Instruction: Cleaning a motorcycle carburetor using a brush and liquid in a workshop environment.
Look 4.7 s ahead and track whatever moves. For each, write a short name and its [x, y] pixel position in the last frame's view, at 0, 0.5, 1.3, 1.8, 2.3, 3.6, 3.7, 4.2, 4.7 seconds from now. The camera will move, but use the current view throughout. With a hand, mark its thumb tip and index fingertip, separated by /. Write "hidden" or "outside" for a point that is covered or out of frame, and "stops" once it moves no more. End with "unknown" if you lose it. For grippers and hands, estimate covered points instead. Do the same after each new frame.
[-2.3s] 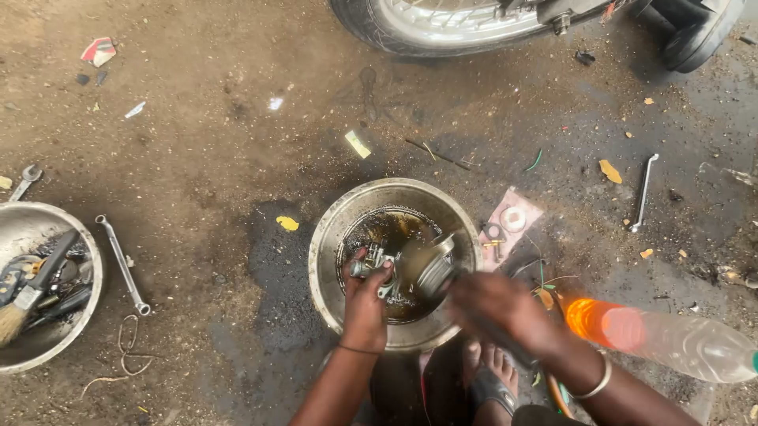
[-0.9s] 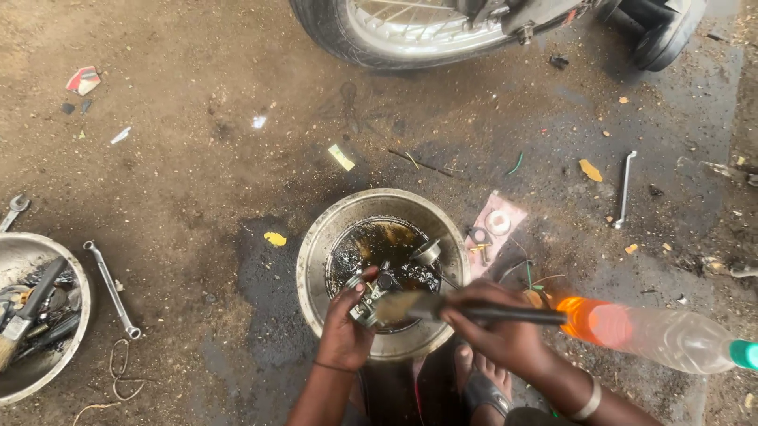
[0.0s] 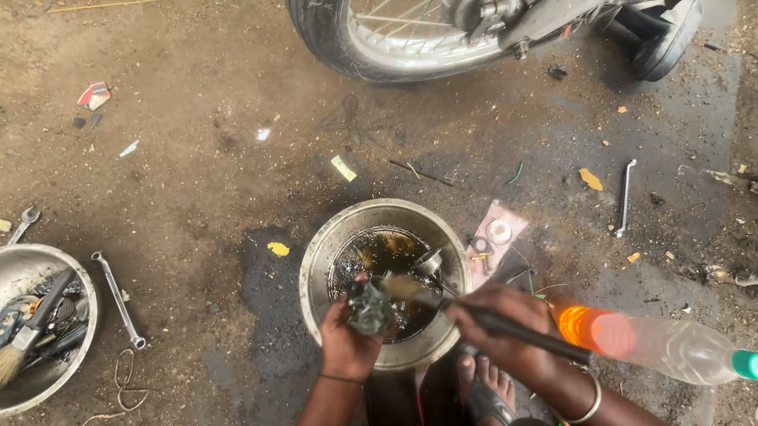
metal carburetor body: [370, 308] [368, 312] [380, 320] [377, 317] [377, 318] [388, 334] [389, 337] [391, 319] [383, 321]
black-handled paintbrush: [488, 318] [498, 303] [541, 304] [514, 313] [476, 333] [498, 363] [498, 363] [473, 320] [536, 299]
left hand: [344, 294]/[369, 282] [343, 288]/[365, 282] [362, 322]/[373, 280] [362, 305]/[366, 286] [367, 305]/[365, 286] [375, 306]/[384, 298] [383, 308]/[389, 303] [390, 297]/[382, 288] [359, 300]/[357, 292]
right hand: [452, 310]/[462, 306] [468, 306]/[471, 297] [512, 318]/[512, 305] [485, 323]/[479, 313] [452, 343]/[447, 327] [428, 361]/[414, 346] [442, 375]/[418, 349] [432, 336]/[454, 323] [490, 290]/[469, 293]

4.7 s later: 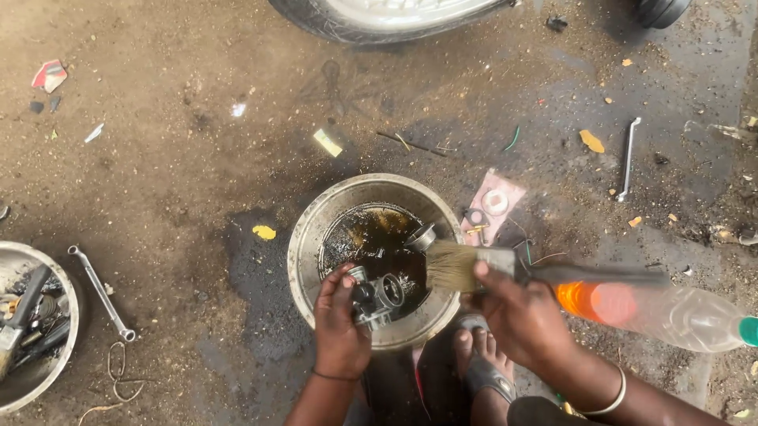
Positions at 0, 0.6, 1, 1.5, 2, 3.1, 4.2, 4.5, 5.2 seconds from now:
metal carburetor body: [375, 298] [372, 307] [376, 305] [380, 308] [378, 308] [382, 313] stops
black-handled paintbrush: [535, 272] [448, 329] [468, 320] [472, 302] [482, 315] [492, 294] [461, 299] stops
left hand: [348, 278]/[348, 269] [354, 280]/[368, 281] [357, 273]/[368, 278] [363, 276]/[369, 281] [364, 282]/[363, 274] [368, 284]/[364, 272] [363, 282]/[370, 292] [360, 280]/[377, 283] [368, 283]/[370, 288]
right hand: [487, 264]/[465, 267] [437, 318]/[410, 286] [429, 312]/[409, 286] [423, 304]/[410, 292] [432, 315]/[422, 300] [439, 313]/[418, 306] [425, 306]/[411, 291] [430, 302]/[419, 279] [424, 315]/[416, 298]

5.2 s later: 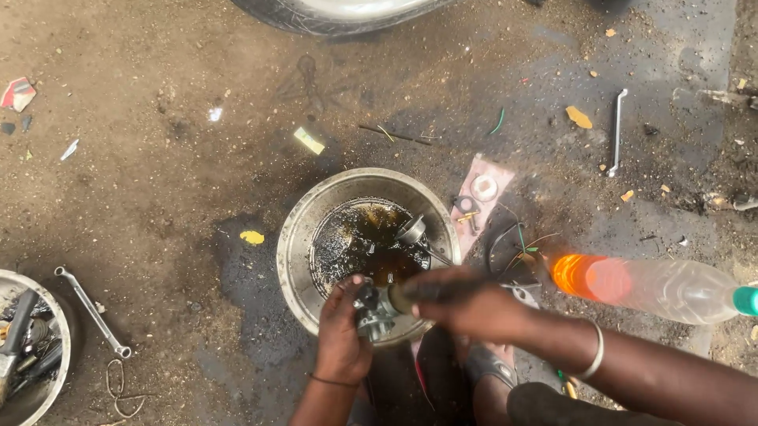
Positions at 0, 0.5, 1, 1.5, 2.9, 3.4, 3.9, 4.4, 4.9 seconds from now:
metal carburetor body: [374, 311] [376, 318] [378, 313] [375, 329] [340, 310] [330, 299] [328, 292] [334, 288] [335, 284]
black-handled paintbrush: [456, 288] [486, 285] [472, 286] [492, 355] [447, 262] [464, 319] [429, 277] [435, 309] [408, 307]
left hand: [358, 281]/[361, 286] [360, 285]/[364, 281] [364, 284]/[364, 280] [366, 289]/[377, 294] [281, 298]/[345, 285] [288, 279]/[336, 275] [295, 276]/[326, 279] [300, 274]/[331, 269] [297, 274]/[335, 267]
right hand: [415, 311]/[407, 293] [421, 316]/[403, 299] [423, 324]/[403, 299] [439, 343]/[416, 337] [409, 266]/[405, 248] [423, 304]/[412, 279] [410, 280]/[397, 258] [391, 294]/[376, 271] [402, 302]/[378, 279]

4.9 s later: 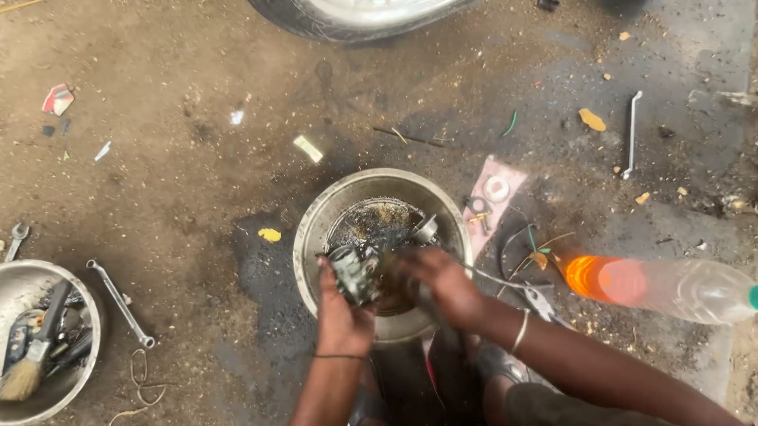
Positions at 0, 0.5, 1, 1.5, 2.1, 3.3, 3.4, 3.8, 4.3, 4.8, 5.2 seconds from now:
metal carburetor body: [354, 273] [359, 274] [355, 273] [352, 271] [349, 280] [338, 303] [337, 304] [337, 305] [340, 312] [340, 284] [346, 273]
black-handled paintbrush: [424, 298] [437, 321] [420, 305] [454, 273] [443, 266] [438, 247] [431, 273] [436, 291] [431, 280] [416, 257] [461, 297]
left hand: [318, 262]/[354, 258] [328, 265]/[363, 264] [322, 263]/[352, 258] [319, 259]/[346, 249] [321, 265]/[340, 258] [326, 299]/[342, 263] [325, 297]/[341, 262] [311, 295]/[348, 262] [318, 297]/[358, 264] [310, 276]/[349, 258] [323, 266]/[343, 260]
right hand: [418, 293]/[395, 270] [418, 288]/[398, 272] [417, 282]/[393, 271] [425, 265]/[414, 251] [415, 265]/[403, 245] [390, 262]/[381, 247] [377, 280]/[367, 265] [388, 292]/[374, 276] [385, 290]/[379, 279] [428, 279]/[404, 261] [404, 294]/[391, 273]

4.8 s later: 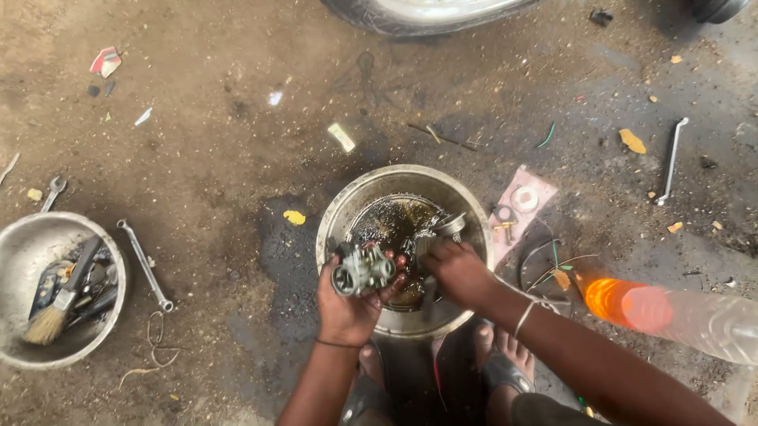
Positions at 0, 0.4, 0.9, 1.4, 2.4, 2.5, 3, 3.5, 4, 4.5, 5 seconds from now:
metal carburetor body: [362, 271] [369, 261] [369, 263] [354, 266] [360, 265] [364, 263] [375, 264] [377, 262] [383, 269] [394, 273] [356, 261]
black-handled paintbrush: [436, 258] [487, 295] [463, 307] [464, 252] [411, 311] [441, 302] [466, 285] [460, 283] [466, 248] [487, 257] [447, 273]
left hand: [335, 259]/[374, 247] [349, 251]/[367, 249] [358, 253]/[364, 253] [332, 248]/[346, 248] [346, 256]/[348, 245] [347, 254]/[351, 246] [352, 252]/[365, 244] [365, 258]/[372, 243] [404, 287]/[375, 223] [416, 295]/[386, 230] [330, 245]/[355, 244]
right hand: [445, 281]/[423, 260] [428, 286]/[421, 262] [425, 296]/[411, 262] [445, 261]/[436, 239] [411, 312]/[392, 285] [413, 301]/[396, 278] [409, 279]/[402, 258] [411, 277]/[408, 262] [424, 273]/[417, 257] [435, 278]/[424, 266] [443, 279]/[430, 256]

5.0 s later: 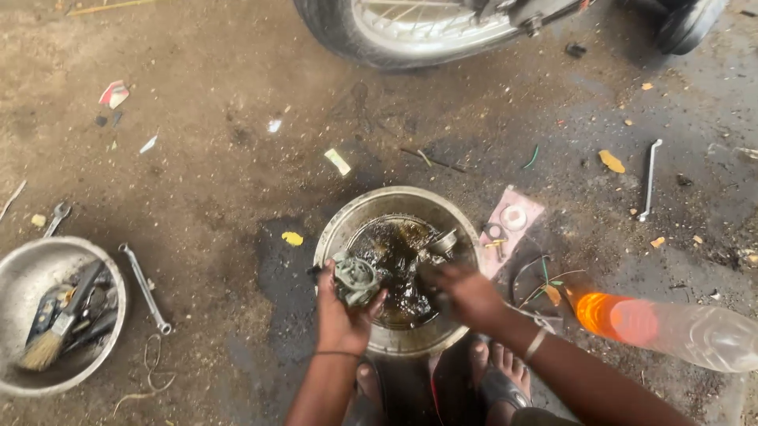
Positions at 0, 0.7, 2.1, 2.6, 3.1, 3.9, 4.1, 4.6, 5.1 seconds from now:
metal carburetor body: [354, 279] [377, 271] [386, 270] [378, 273] [360, 278] [366, 276] [368, 273] [367, 269] [368, 276]
black-handled paintbrush: [442, 291] [459, 310] [478, 291] [492, 283] [430, 273] [430, 325] [461, 282] [437, 347] [449, 290]
left hand: [329, 264]/[353, 264] [345, 266]/[378, 263] [356, 268]/[396, 265] [347, 271]/[385, 270] [327, 280]/[371, 282] [336, 277]/[379, 283] [334, 274]/[373, 278] [337, 280]/[383, 285] [331, 276]/[375, 286]
right hand: [438, 296]/[425, 274] [411, 299]/[404, 279] [417, 289]/[414, 279] [441, 282]/[438, 267] [438, 282]/[421, 269] [397, 310]/[389, 300] [425, 283]/[418, 266] [416, 326]/[395, 309] [443, 292]/[428, 271]

